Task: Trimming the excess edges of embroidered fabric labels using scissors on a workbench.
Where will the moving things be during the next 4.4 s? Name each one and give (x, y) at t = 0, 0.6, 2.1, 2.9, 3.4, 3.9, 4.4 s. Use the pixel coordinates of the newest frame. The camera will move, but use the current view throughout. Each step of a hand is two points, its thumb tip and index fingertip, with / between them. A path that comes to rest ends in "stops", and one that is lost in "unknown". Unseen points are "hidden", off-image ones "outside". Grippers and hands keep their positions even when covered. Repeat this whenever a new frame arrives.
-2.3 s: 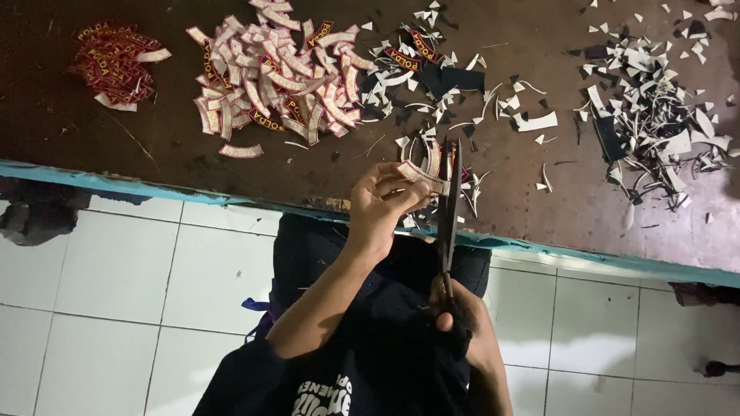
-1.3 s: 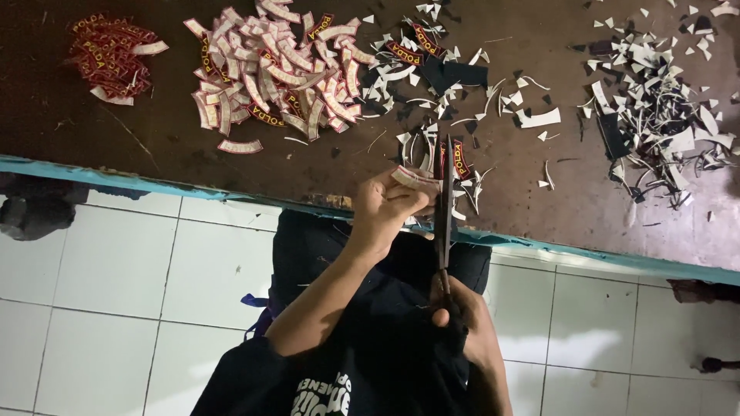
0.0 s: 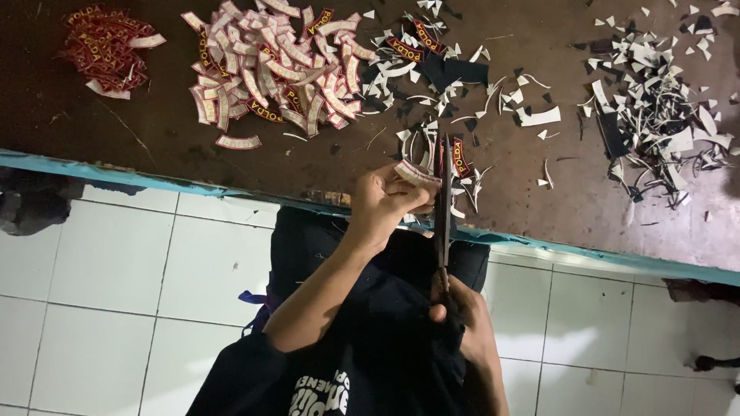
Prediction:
large dark scissors: (443, 243) (459, 239) (439, 246) (447, 244) (450, 244) (451, 241) (453, 238)
curved white-backed label with red edging: (417, 177) (403, 174) (427, 172) (438, 179) (442, 191) (445, 193) (449, 199)
left hand: (430, 192)/(431, 179) (419, 181)/(421, 175) (419, 191)/(421, 177) (435, 204)/(442, 199) (435, 198)/(440, 191) (435, 199)/(440, 194) (442, 205)/(450, 195)

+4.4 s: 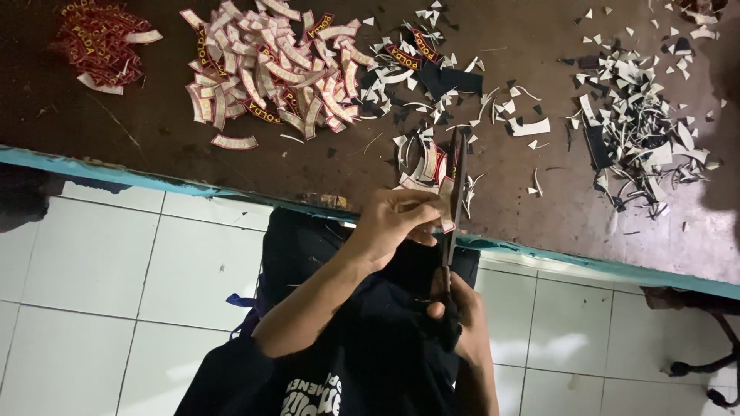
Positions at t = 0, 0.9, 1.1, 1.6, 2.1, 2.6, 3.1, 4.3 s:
large dark scissors: (449, 243) (450, 246) (449, 244) (481, 242) (463, 250) (455, 256) (452, 253) (444, 253)
curved white-backed label with red edging: (445, 205) (447, 209) (447, 209) (374, 131) stops
curved white-backed label with red edging: (417, 186) (417, 186) (417, 186) (417, 186) (433, 176) (422, 172) (426, 170) (414, 180)
left hand: (439, 210)/(447, 201) (440, 213)/(448, 216) (441, 212)/(447, 218) (403, 159)/(397, 149) (429, 183)/(429, 178) (423, 176)/(423, 152) (394, 152)/(412, 148) (423, 202)/(394, 218)
right hand: (434, 306)/(441, 305) (427, 295)/(436, 299) (423, 284)/(438, 297) (446, 278)/(447, 288) (445, 300)/(447, 306) (450, 314)/(447, 312) (441, 310)/(441, 309) (450, 321)/(437, 311)

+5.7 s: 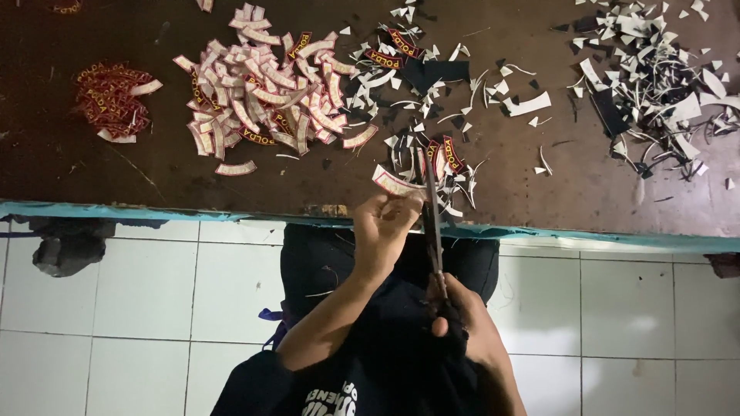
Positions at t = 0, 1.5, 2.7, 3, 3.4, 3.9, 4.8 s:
large dark scissors: (436, 251) (457, 239) (425, 254) (425, 253) (427, 250) (430, 247) (438, 246)
curved white-backed label with red edging: (398, 185) (394, 186) (405, 185) (405, 186) (408, 183) (416, 181) (426, 198)
left hand: (417, 203)/(402, 226) (414, 197)/(418, 190) (403, 201)/(397, 181) (404, 203)/(394, 187) (407, 204)/(395, 192) (413, 207)/(400, 202) (424, 202)/(430, 200)
right hand: (438, 319)/(435, 307) (434, 291)/(438, 281) (429, 320)/(434, 317) (428, 318)/(433, 315) (424, 315)/(435, 312) (420, 307)/(436, 306) (432, 310)/(444, 307)

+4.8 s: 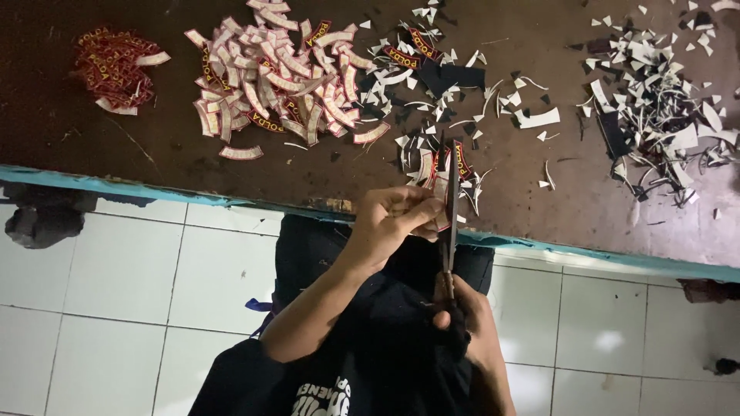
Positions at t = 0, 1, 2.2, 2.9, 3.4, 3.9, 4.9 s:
large dark scissors: (447, 251) (452, 249) (450, 249) (459, 261) (457, 272) (456, 265) (450, 256)
curved white-backed label with red edging: (441, 202) (444, 214) (445, 223) (430, 196) (424, 202) (423, 213) (414, 210)
left hand: (439, 206)/(444, 204) (444, 218)/(451, 220) (444, 203)/(448, 213) (429, 201)/(432, 200) (427, 199)/(431, 203) stops
right hand: (441, 315)/(447, 312) (433, 305)/(452, 311) (440, 310)/(445, 308) (471, 331)/(456, 322) (480, 345)/(458, 334) (468, 336)/(466, 326) (465, 323)/(461, 319)

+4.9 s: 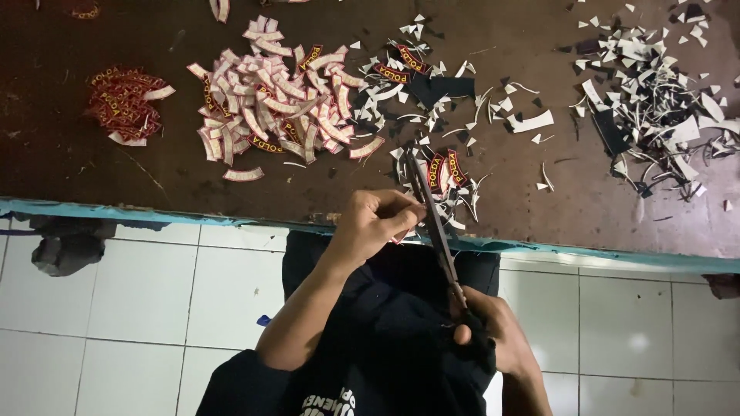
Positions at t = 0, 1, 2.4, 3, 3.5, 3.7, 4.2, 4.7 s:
large dark scissors: (447, 263) (485, 264) (469, 268) (464, 268) (481, 252) (479, 250) (475, 256) (475, 262)
curved white-backed label with red edging: (368, 149) (368, 149) (368, 149) (368, 149) (368, 149) (368, 149) (368, 149) (343, 134)
curved white-backed label with red edging: (408, 220) (361, 177) (305, 129) stops
left hand: (420, 215)/(426, 215) (359, 169)/(357, 143) (370, 176)/(371, 164) (417, 161)/(415, 153) (385, 164)/(375, 143) (384, 174)/(361, 132) (345, 162)/(345, 152) (365, 171)/(340, 144)
right hand: (463, 330)/(463, 326) (472, 305)/(468, 316) (454, 295)/(455, 314) (452, 304)/(459, 324) (460, 285)/(479, 307) (461, 291)/(477, 314) (459, 296)/(471, 316) (460, 302)/(476, 325)

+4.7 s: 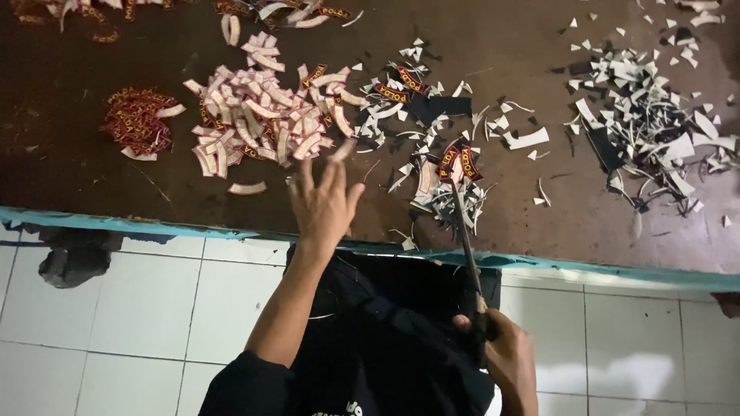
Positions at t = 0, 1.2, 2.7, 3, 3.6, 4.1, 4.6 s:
large dark scissors: (473, 275) (469, 268) (467, 268) (465, 269) (465, 269) (435, 260) (427, 247)
curved white-backed label with red edging: (424, 179) (418, 175) (389, 195) (390, 184) (392, 189) (400, 173) (393, 177)
left hand: (364, 186)/(340, 160) (412, 183)/(405, 191) (393, 177)/(401, 181) (396, 190)/(404, 189) (400, 198)/(399, 192) (410, 186)/(411, 183) (413, 185)/(411, 183)
right hand: (458, 315)/(475, 339) (450, 315)/(455, 309) (441, 307)/(449, 314) (440, 304)/(442, 308) (451, 297)/(445, 312) (432, 307)/(423, 305) (421, 284)/(421, 294)

